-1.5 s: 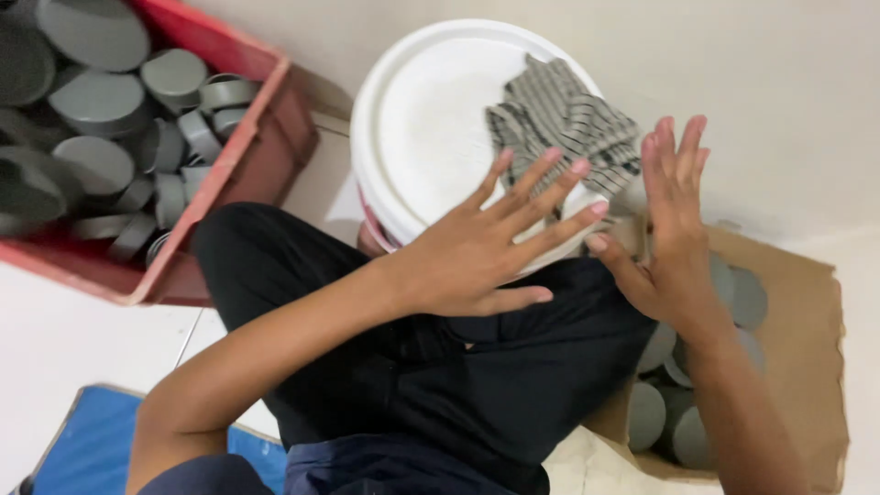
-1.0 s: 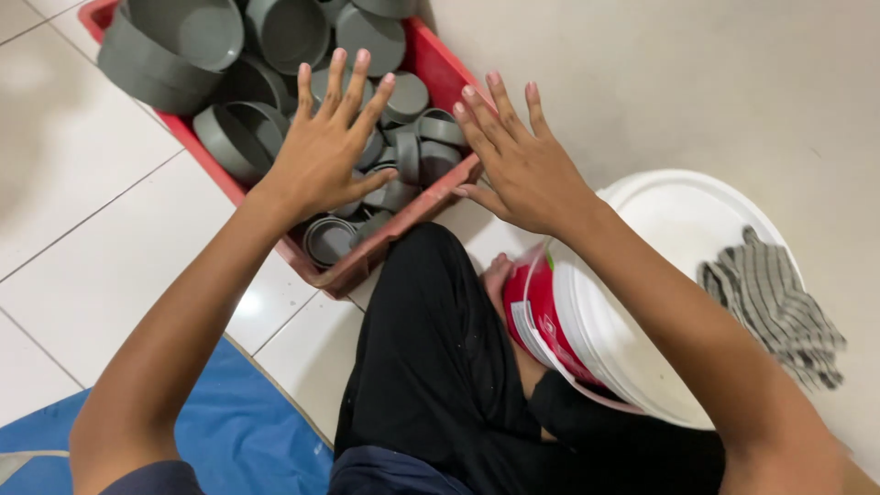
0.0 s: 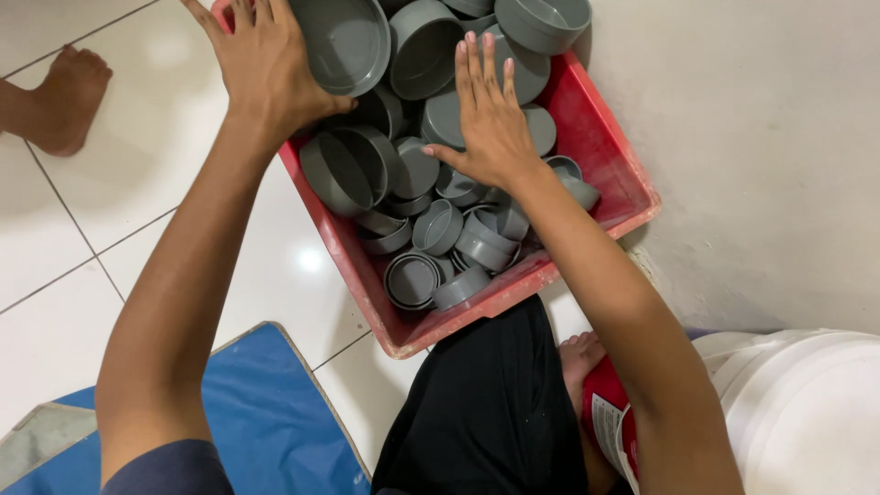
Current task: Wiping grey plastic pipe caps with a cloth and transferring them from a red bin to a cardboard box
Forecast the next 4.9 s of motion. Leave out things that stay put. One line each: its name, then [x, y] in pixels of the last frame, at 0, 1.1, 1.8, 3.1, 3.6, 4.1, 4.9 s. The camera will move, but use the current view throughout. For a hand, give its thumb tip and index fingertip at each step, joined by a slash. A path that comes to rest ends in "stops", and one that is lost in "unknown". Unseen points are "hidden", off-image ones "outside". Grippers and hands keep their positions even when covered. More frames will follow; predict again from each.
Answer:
grey plastic pipe cap: [337, 41] outside outside outside outside outside outside
left hand: [361, 108]/outside outside outside outside outside outside outside
right hand: [415, 149]/[462, 48] outside outside outside outside outside outside

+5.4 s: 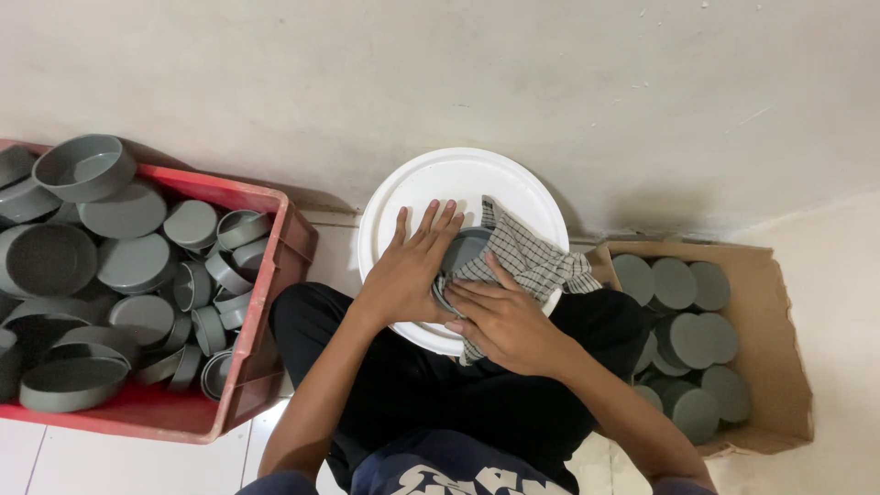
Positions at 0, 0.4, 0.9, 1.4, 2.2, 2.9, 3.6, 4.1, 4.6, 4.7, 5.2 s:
grey plastic pipe cap: [472, 268] [474, 266] [470, 265] [468, 261] [477, 266] [469, 275] [477, 254] stops
grey checked cloth: [525, 261] [531, 261] [526, 226] [537, 210] [537, 210] [537, 210] [488, 246] [487, 251] [513, 243] [512, 270] [509, 279]
left hand: [460, 328]/[462, 219] [468, 324]/[458, 215] [469, 329]/[452, 205] [450, 319]/[446, 209] [457, 265]/[456, 242] [439, 320]/[431, 232] [474, 309]/[458, 196] [465, 305]/[453, 197] [480, 301]/[456, 191] [471, 298]/[456, 191] [468, 304]/[458, 195]
right hand: [451, 325]/[442, 303] [469, 320]/[479, 282] [535, 192]/[563, 164] [480, 319]/[482, 210] [498, 267]/[500, 232] [523, 282]/[511, 249] [466, 292]/[457, 263] [448, 283]/[447, 249] [488, 266]/[486, 238] [481, 295]/[481, 271] [471, 305]/[468, 273]

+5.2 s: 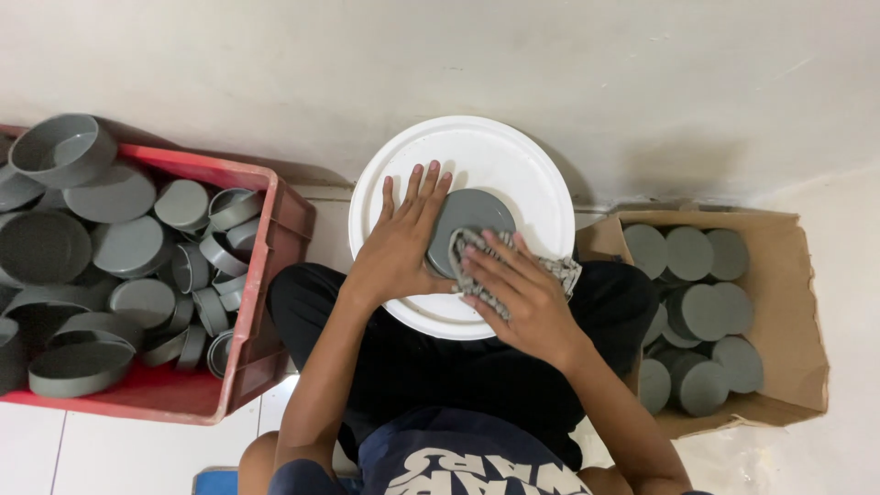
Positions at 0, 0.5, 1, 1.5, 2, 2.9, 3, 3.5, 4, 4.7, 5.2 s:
grey checked cloth: [503, 269] [509, 263] [512, 240] [507, 227] [508, 223] [527, 272] [525, 264] [527, 280] [523, 275] [525, 272] [521, 263]
right hand: [463, 296]/[459, 263] [477, 293]/[469, 264] [490, 259]/[476, 233] [482, 243]/[471, 210] [481, 233]/[468, 201] [482, 306]/[471, 274] [481, 291]/[472, 256] [481, 312]/[469, 275] [475, 310]/[464, 271] [475, 313]/[466, 268] [472, 305]/[466, 258]

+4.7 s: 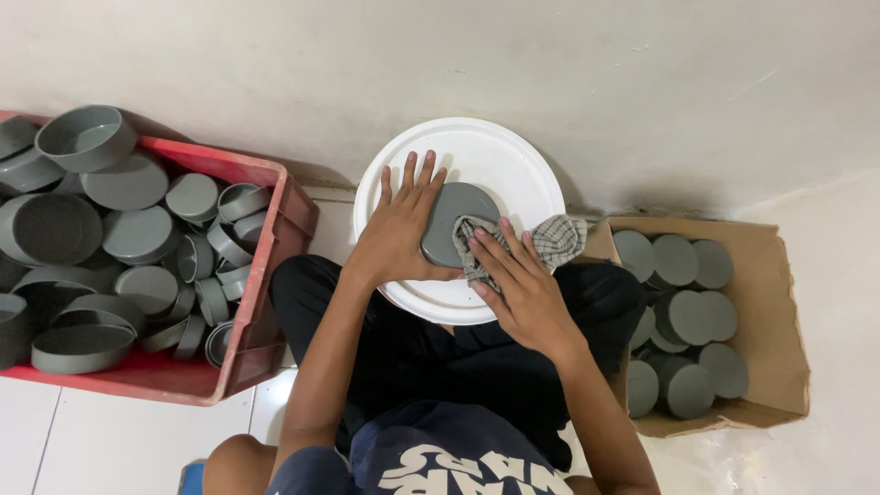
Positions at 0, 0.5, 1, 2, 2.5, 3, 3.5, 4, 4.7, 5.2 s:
grey checked cloth: [520, 245] [517, 236] [511, 212] [508, 210] [521, 225] [528, 243] [519, 216] [502, 194] [512, 208] [506, 189]
right hand: [473, 285]/[466, 243] [470, 277]/[465, 234] [464, 242]/[459, 200] [465, 239]/[462, 198] [470, 267]/[468, 222] [470, 287]/[468, 241] [474, 248]/[469, 210] [464, 218]/[454, 182] [468, 245]/[464, 203] [458, 224]/[457, 177]

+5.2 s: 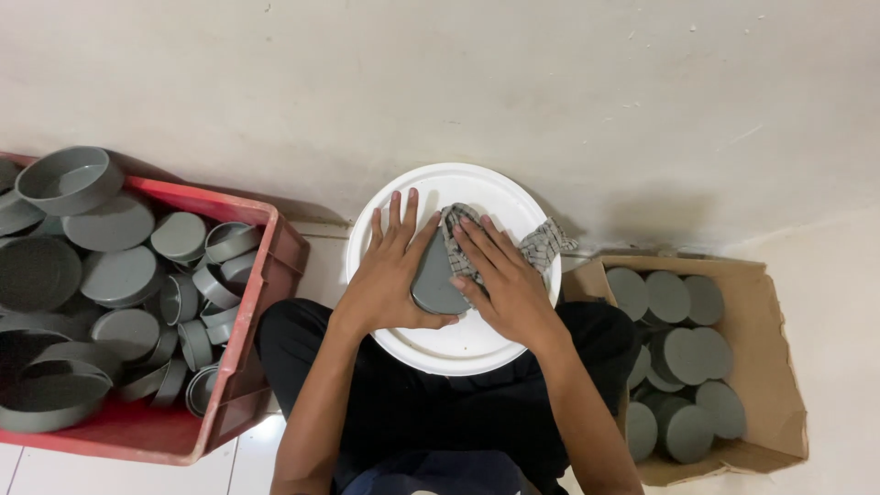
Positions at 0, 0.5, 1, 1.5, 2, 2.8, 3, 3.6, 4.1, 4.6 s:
grey checked cloth: [502, 243] [503, 243] [510, 265] [520, 288] [518, 282] [510, 259] [503, 238] [501, 236] [504, 258] [513, 281]
right hand: [453, 279]/[453, 231] [455, 274]/[453, 226] [458, 305]/[462, 254] [456, 338]/[463, 282] [454, 335]/[463, 278] [455, 296]/[462, 245] [455, 270]/[455, 224] [459, 269]/[458, 223] [449, 298]/[458, 243] [447, 334]/[458, 275]

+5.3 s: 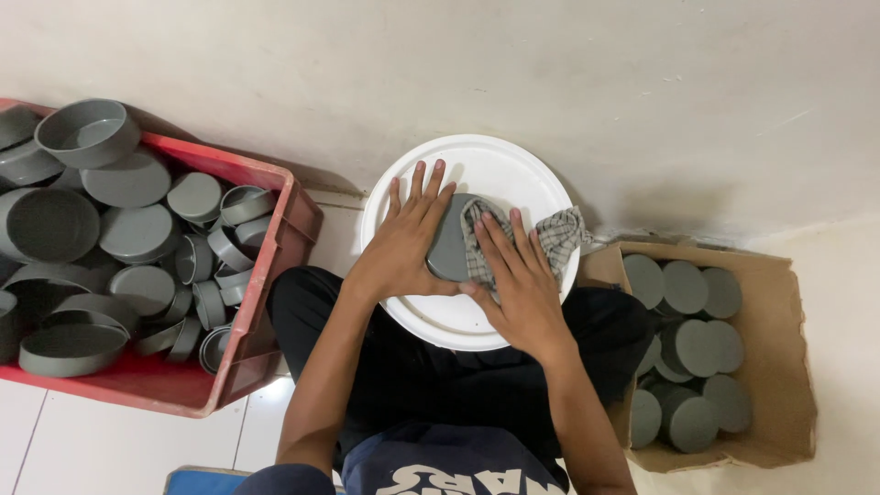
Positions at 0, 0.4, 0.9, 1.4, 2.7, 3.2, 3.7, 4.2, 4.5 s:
grey plastic pipe cap: [463, 238] [465, 239] [461, 251] [450, 259] [730, 365] [804, 389] [751, 400] [723, 422] [729, 422]
grey checked cloth: [523, 241] [531, 251] [527, 196] [529, 215] stops
left hand: [464, 294]/[456, 184] [466, 291]/[444, 180] [469, 308]/[443, 196] [435, 325]/[410, 191] [674, 409]/[716, 281] [737, 406]/[798, 322] [704, 413]/[749, 353] [694, 433]/[735, 383] [683, 426]/[729, 382]
right hand: [461, 283]/[475, 225] [461, 302]/[476, 242] [489, 209]/[479, 182] [485, 267]/[477, 222] [688, 420]/[839, 352] [771, 432]/outside [731, 431]/[798, 407] [691, 446]/[749, 436] [704, 453]/[779, 434]

